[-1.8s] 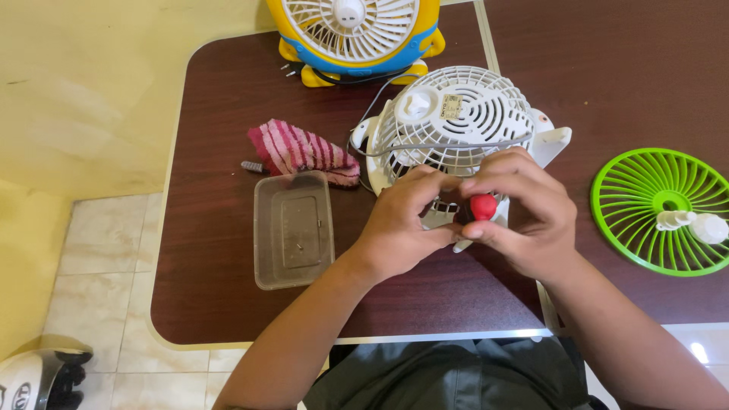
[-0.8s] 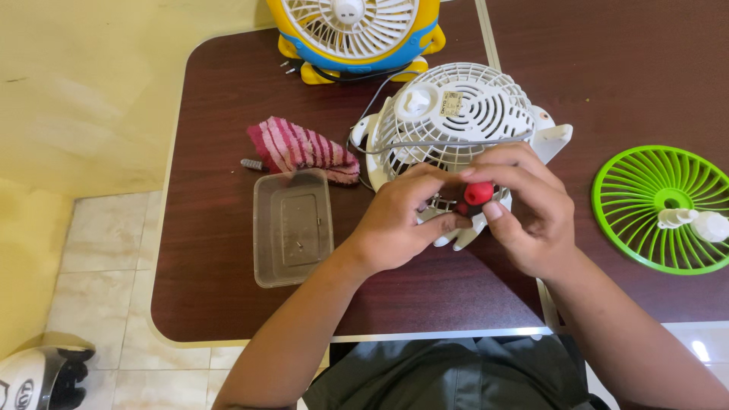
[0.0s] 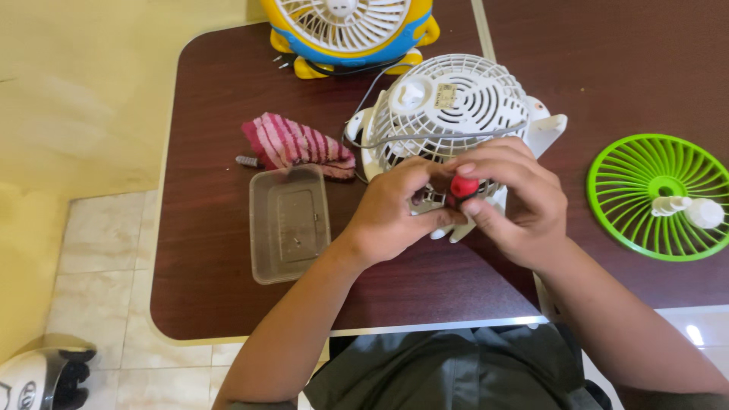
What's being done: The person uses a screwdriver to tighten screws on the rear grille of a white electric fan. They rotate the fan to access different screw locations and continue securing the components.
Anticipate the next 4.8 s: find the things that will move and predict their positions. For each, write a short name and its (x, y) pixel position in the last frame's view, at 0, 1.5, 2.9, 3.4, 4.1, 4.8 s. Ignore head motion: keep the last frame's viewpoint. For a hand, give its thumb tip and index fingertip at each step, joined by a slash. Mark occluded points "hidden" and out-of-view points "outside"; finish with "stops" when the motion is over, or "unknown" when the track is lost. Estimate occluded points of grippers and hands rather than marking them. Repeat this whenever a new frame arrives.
white electric fan: (451, 130) (451, 130) (449, 136) (461, 145) stops
red and black screwdriver: (461, 189) (447, 177) (375, 121) (388, 130) (436, 159) (451, 175)
left hand: (459, 224)/(453, 183) (456, 210)/(444, 169) (387, 144)/(376, 118) (402, 155)/(390, 127) (444, 194)/(428, 150) (444, 206)/(439, 157)
right hand: (461, 201)/(467, 170) (475, 172)/(469, 152) (443, 189)/(442, 150) (493, 188)/(477, 154) (470, 180)/(478, 140) (453, 190)/(471, 152)

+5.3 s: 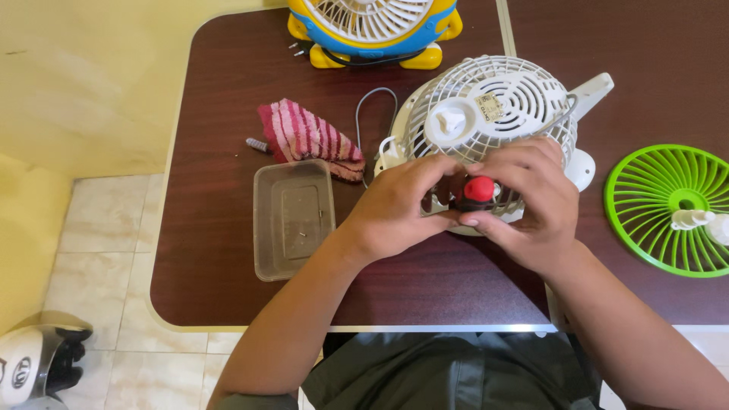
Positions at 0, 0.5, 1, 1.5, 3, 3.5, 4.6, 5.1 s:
left hand: (458, 224)/(462, 170) (459, 220)/(471, 184) (456, 211)/(470, 161) (456, 217)/(458, 163) (461, 213)/(456, 162) (456, 214)/(458, 174) (455, 222)/(476, 176) (454, 216)/(473, 167)
right hand: (458, 218)/(481, 169) (468, 217)/(490, 172) (472, 198)/(481, 161) (467, 196)/(481, 166) (465, 202)/(480, 167) (459, 209)/(477, 168) (458, 213)/(482, 176) (468, 213)/(483, 180)

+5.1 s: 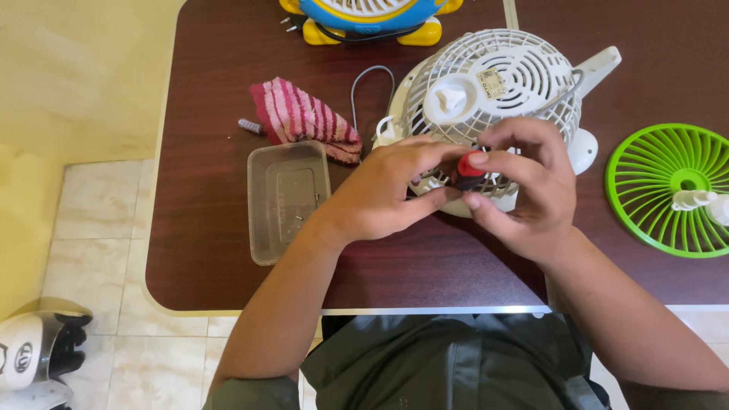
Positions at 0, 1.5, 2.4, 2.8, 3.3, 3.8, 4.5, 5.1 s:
white electric fan: (491, 118) (482, 125) (499, 127) (504, 127) (518, 125) stops
red and black screwdriver: (468, 172) (402, 130) (428, 168) (469, 211) (455, 154) (468, 156) (493, 176) (497, 197)
left hand: (452, 199)/(470, 147) (405, 150)/(404, 113) (432, 187)/(433, 158) (477, 228)/(492, 180) (487, 179)/(466, 142) (473, 181)/(470, 127) (499, 205)/(501, 153) (506, 231)/(494, 172)
right hand: (466, 194)/(481, 159) (509, 183)/(504, 143) (557, 173)/(548, 115) (591, 147)/(553, 95) (516, 223)/(503, 170) (500, 246)/(494, 189) (512, 218)/(513, 184) (530, 217)/(517, 180)

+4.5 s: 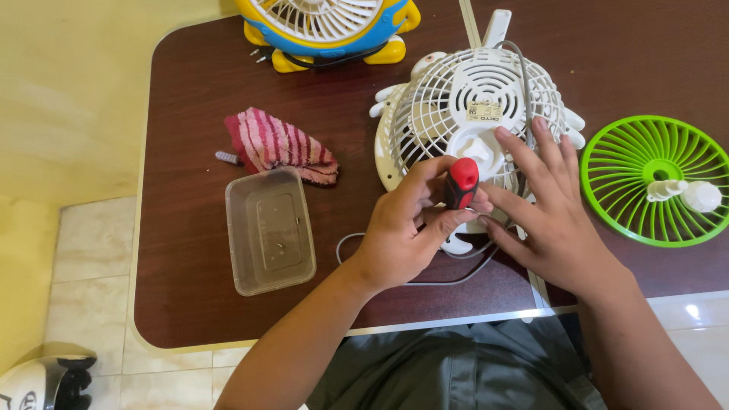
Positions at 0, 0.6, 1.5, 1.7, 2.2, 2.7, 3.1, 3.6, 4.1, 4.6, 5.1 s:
red and black screwdriver: (460, 188) (461, 209) (458, 213) (455, 220) (452, 228) (452, 226) (458, 213) (463, 221) (440, 185) (380, 214) (388, 220)
gray power cord with plug: (461, 280) (461, 280) (461, 280) (461, 280) (461, 280) (461, 280) (461, 280) (461, 280) (461, 280) (461, 280) (509, 277)
left hand: (469, 216)/(465, 165) (480, 240)/(461, 184) (461, 237)/(467, 183) (462, 244)/(460, 181) (465, 249)/(465, 193) (467, 248)/(471, 196) (466, 242)/(478, 196) (464, 245)/(466, 174) (453, 224)/(436, 192) (368, 215)/(362, 203) (365, 215)/(368, 200)
right hand: (488, 225)/(483, 192) (504, 223)/(486, 189) (484, 215)/(476, 181) (465, 231)/(478, 182) (460, 242)/(468, 198) (482, 237)/(478, 193) (494, 218)/(485, 187) (479, 222)/(477, 186) (534, 216)/(531, 193) (522, 249)/(525, 240) (500, 250)/(503, 245)

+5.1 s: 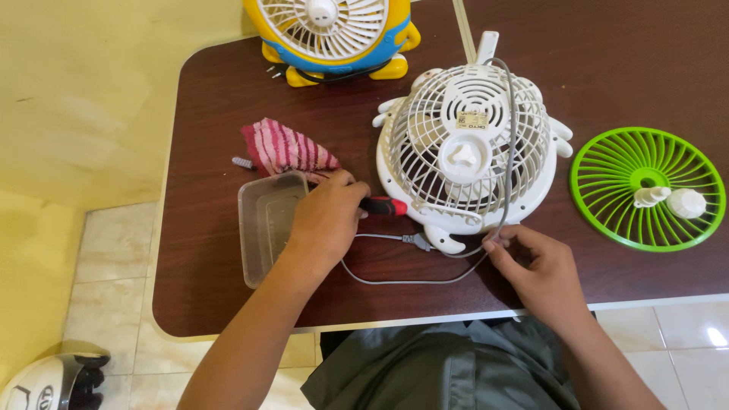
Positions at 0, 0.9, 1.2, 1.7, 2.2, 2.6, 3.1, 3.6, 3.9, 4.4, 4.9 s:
gray power cord with plug: (478, 253) (472, 263) (478, 270) (501, 262) (503, 265) (524, 271) (551, 264) (615, 256) (684, 203) (651, 8) (586, 8)
left hand: (362, 211)/(365, 198) (415, 267)/(422, 256) (439, 282)/(439, 269) (477, 276)/(475, 262) (440, 219)/(437, 196) (436, 209)/(433, 198) (438, 198)/(433, 188) (432, 200)/(427, 188) (435, 207)/(428, 197) (435, 207)/(426, 197) (434, 202)/(427, 191)
right hand: (489, 247)/(492, 242) (514, 247)/(498, 251) (524, 244)/(508, 250) (495, 271)/(497, 250) (498, 274)/(499, 253) (523, 256)/(516, 262) (511, 273)/(543, 244) (583, 274)/(602, 256) (631, 220)/(651, 197) (603, 29)/(619, 12) (570, 24)/(585, 9)

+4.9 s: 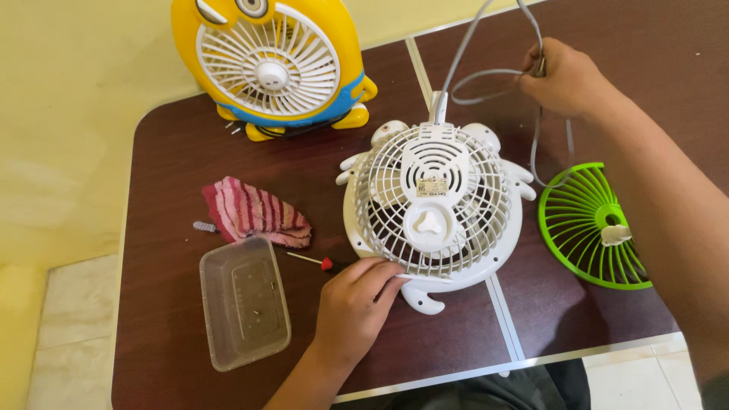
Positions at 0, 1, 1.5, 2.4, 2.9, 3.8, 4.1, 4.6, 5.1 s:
white electric fan: (433, 202) (435, 205) (450, 209) (459, 214) (461, 215) (467, 214) stops
red and black screwdriver: (326, 264) (326, 264) (326, 264) (326, 264) (326, 264) (326, 264) (326, 264) (326, 264) (373, 294)
gray power cord with plug: (533, 71) (517, 127) stops
left hand: (405, 278)/(397, 267) (411, 283)/(405, 271) (446, 297)/(438, 288) (461, 305)/(451, 293) (460, 302)/(455, 291) (466, 304)/(458, 295) (471, 304)/(462, 293) (335, 286)/(351, 263) (342, 292)/(361, 265)
right hand: (521, 84)/(533, 69) (493, 324)/(489, 305) (518, 311)/(489, 280) (506, 304)/(487, 272) (489, 312)/(483, 276) (499, 314)/(488, 278) (507, 310)/(493, 278) stops

